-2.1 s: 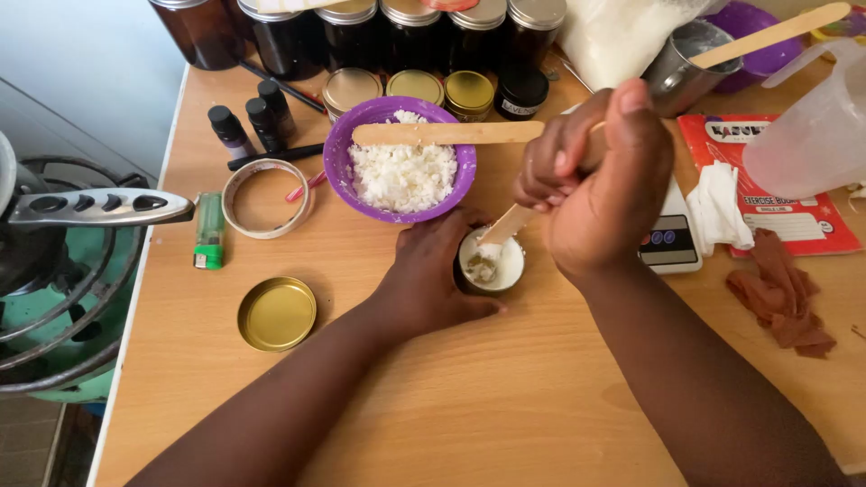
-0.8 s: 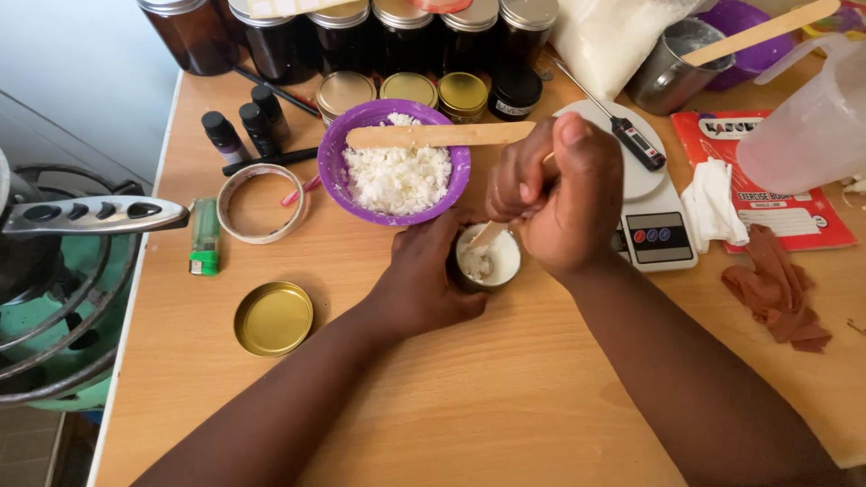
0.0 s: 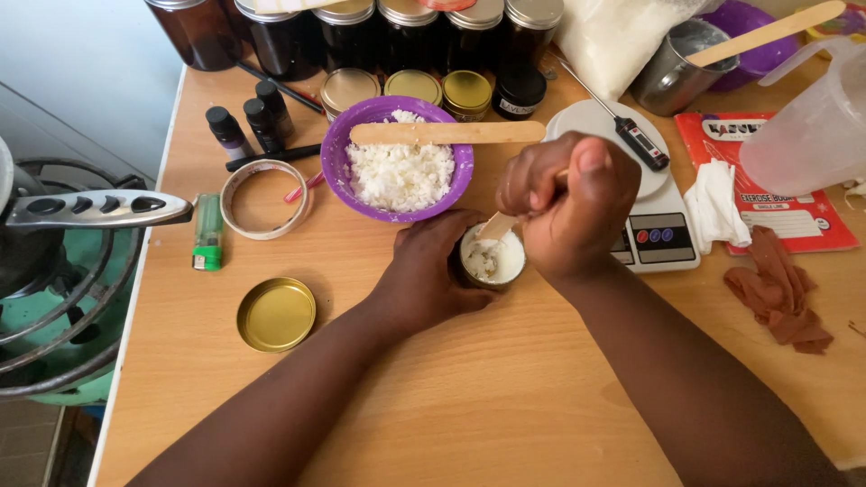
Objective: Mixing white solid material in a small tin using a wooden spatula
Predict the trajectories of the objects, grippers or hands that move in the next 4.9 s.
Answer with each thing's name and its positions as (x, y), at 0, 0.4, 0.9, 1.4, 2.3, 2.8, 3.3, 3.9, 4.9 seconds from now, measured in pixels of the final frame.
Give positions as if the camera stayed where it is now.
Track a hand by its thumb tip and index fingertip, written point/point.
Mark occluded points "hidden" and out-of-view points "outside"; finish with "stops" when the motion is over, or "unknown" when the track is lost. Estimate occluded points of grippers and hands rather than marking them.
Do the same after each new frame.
flat wooden spatula: (522, 208) (520, 196) (542, 200) (517, 213) (549, 193) (524, 204) (517, 205) (541, 206) (518, 209)
left hand: (488, 297)/(487, 220) (484, 300)/(487, 218) (491, 302)/(486, 222) (487, 301)/(488, 222) (493, 299)/(484, 221) (488, 299)/(485, 222) (496, 306)/(486, 215) (491, 305)/(486, 227) (509, 304)/(485, 202)
right hand: (591, 142)/(542, 203) (576, 106)/(549, 177) (642, 147)/(584, 210) (578, 153)/(538, 215) (656, 119)/(592, 189) (595, 143)/(547, 199) (562, 125)/(545, 194) (628, 150)/(579, 211) (594, 131)/(556, 206)

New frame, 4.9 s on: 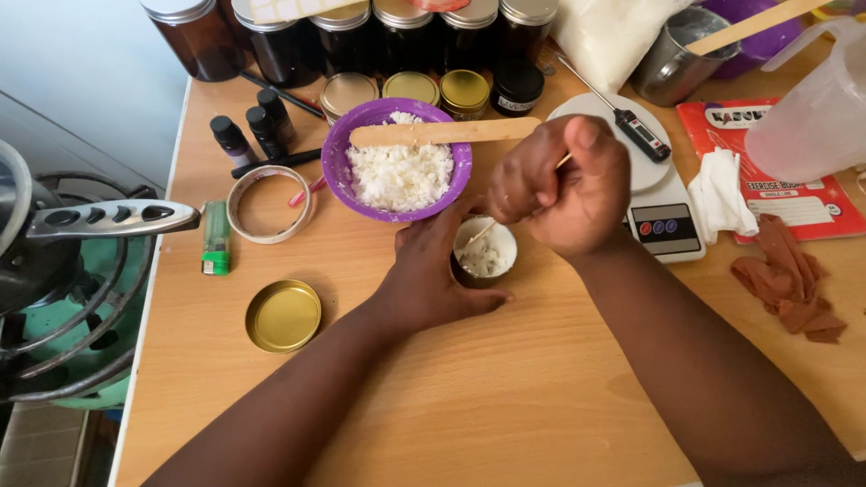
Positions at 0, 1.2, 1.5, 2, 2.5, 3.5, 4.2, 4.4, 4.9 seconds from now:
flat wooden spatula: (511, 206) (510, 203) (507, 194) (521, 190) (540, 189) (565, 194) (535, 208) (535, 200) (527, 206)
left hand: (510, 301)/(484, 200) (498, 296)/(481, 222) (485, 299)/(480, 219) (496, 303)/(483, 214) (501, 294)/(490, 220) (501, 301)/(484, 225) (498, 303)/(486, 226) (501, 300)/(487, 223) (494, 302)/(485, 219)
right hand: (582, 126)/(550, 202) (558, 132)/(527, 201) (556, 91)/(536, 164) (595, 83)/(559, 159) (627, 94)/(581, 166) (715, 112)/(622, 180) (601, 168)/(557, 207) (617, 130)/(567, 188) (594, 119)/(560, 192)

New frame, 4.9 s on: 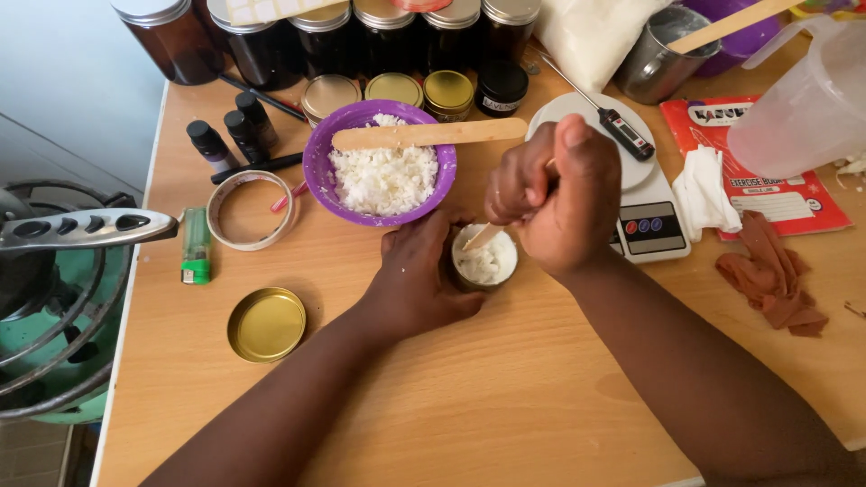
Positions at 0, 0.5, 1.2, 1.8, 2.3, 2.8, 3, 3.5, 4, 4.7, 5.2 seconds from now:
flat wooden spatula: (509, 208) (528, 209) (516, 195) (499, 219) (534, 201) (519, 212) (517, 198) (511, 214) (514, 223) (501, 218) (514, 231)
right hand: (572, 120)/(542, 194) (632, 162)/(577, 214) (606, 120)/(552, 183) (540, 145)/(530, 213) (636, 126)/(582, 190) (569, 162)/(539, 209) (585, 114)/(547, 175) (575, 122)/(551, 195) (592, 192)/(557, 232) (550, 137)/(536, 203) (595, 204)/(560, 241)

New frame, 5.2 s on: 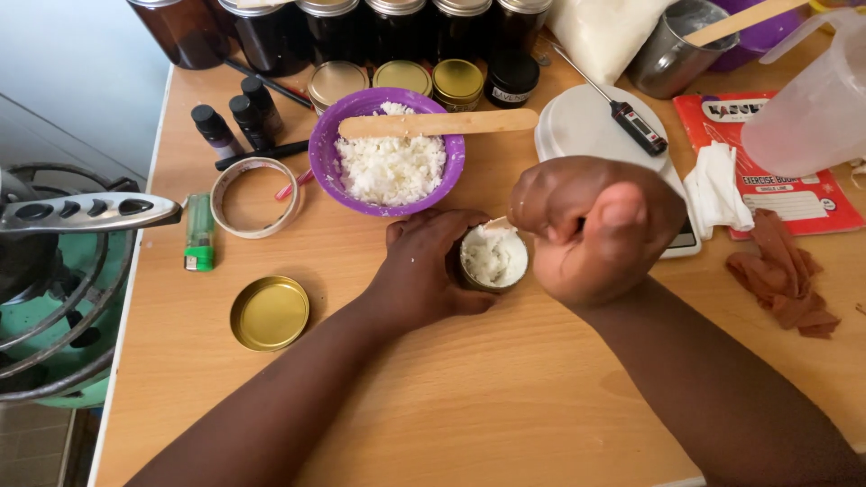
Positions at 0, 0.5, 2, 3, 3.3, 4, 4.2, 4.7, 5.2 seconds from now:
small round metal tin: (492, 257) (494, 257) (470, 194) (399, 128) (394, 129) (402, 111) (399, 110) (377, 89) (393, 108)
flat wooden spatula: (528, 222) (522, 203) (653, 97) (504, 163) (514, 152) (498, 139) (531, 129) (512, 141) (509, 149)
left hand: (492, 307)/(488, 224) (489, 304)/(484, 220) (473, 231)/(467, 138) (367, 167)/(413, 90) (388, 146)/(407, 95) (387, 127)/(414, 109) (386, 129)/(417, 112) (378, 116)/(379, 89) (380, 126)/(407, 108)
right hand: (616, 193)/(574, 233) (585, 131)/(551, 186) (798, 5)/(699, 53) (572, 179)/(566, 174) (549, 167)/(546, 171) (579, 117)/(565, 133) (610, 110)/(588, 127) (582, 143)/(577, 144) (563, 149)/(551, 155)

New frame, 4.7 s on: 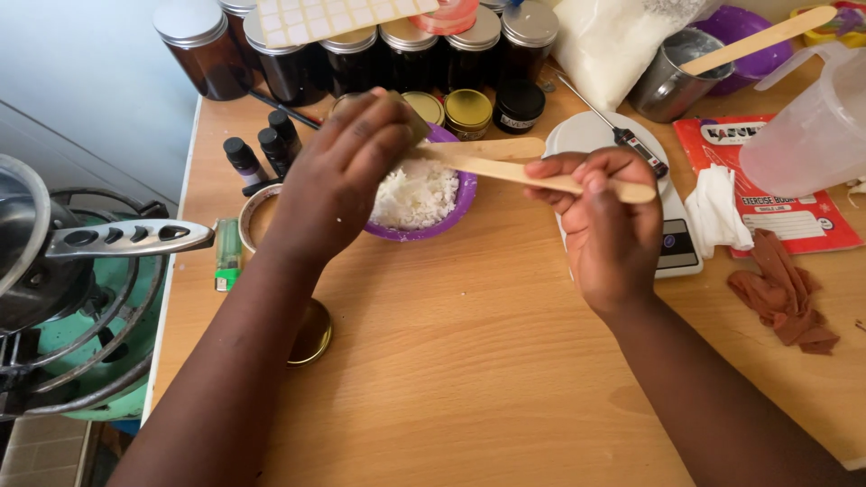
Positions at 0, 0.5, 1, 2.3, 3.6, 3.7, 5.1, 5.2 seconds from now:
small round metal tin: (402, 127) (416, 144) (405, 151) (408, 154) (415, 153) (414, 154) (400, 136) (398, 132)
flat wooden spatula: (525, 173) (522, 182) (519, 183) (516, 172) (506, 169) (514, 166) (492, 174) (504, 160)
left hand: (403, 151)/(404, 127) (404, 160)/(429, 144) (395, 165)/(401, 131) (407, 174)/(406, 129) (411, 163)/(413, 136) (406, 163)/(414, 140) (385, 138)/(393, 120) (388, 133)/(388, 114)
right hand: (590, 177)/(585, 177) (573, 183)/(561, 187) (583, 190)/(576, 193) (585, 178)/(567, 183) (574, 148)/(564, 163) (585, 146)/(570, 160) (562, 164)/(535, 173) (588, 153)/(571, 162)

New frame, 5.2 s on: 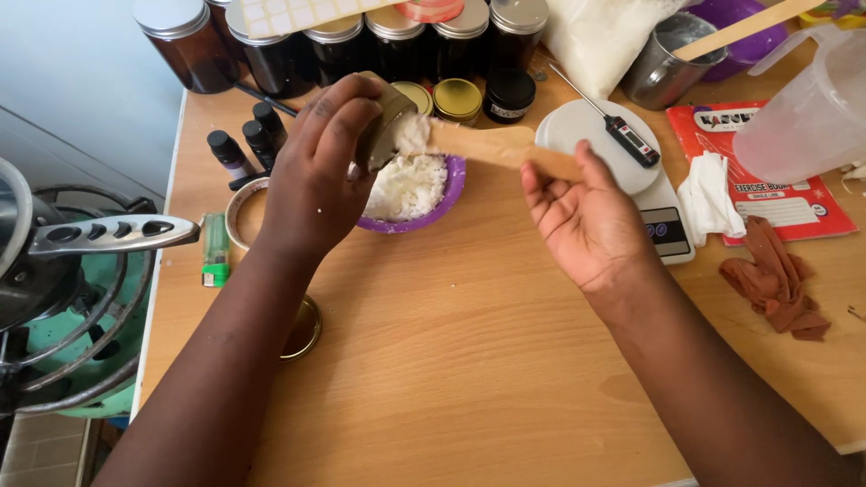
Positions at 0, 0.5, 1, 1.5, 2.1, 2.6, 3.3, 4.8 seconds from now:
small round metal tin: (387, 124) (387, 125) (392, 128) (366, 97) (520, 315) (495, 275) stops
flat wooden spatula: (498, 152) (519, 156) (524, 152) (478, 206) (473, 163) (475, 160) (481, 175) (458, 171)
left hand: (377, 125)/(376, 106) (352, 149)/(376, 107) (379, 131)/(386, 107) (334, 124)/(353, 78) (536, 363)/(500, 293) (506, 322)/(461, 239) (486, 342)/(466, 248) (481, 340)/(463, 239)
right hand: (582, 143)/(565, 153) (634, 142)/(610, 149) (619, 145)/(602, 154) (516, 258)/(520, 237) (526, 164)/(533, 147) (529, 154)/(530, 146) (574, 187)/(571, 194) (491, 194)/(485, 159)

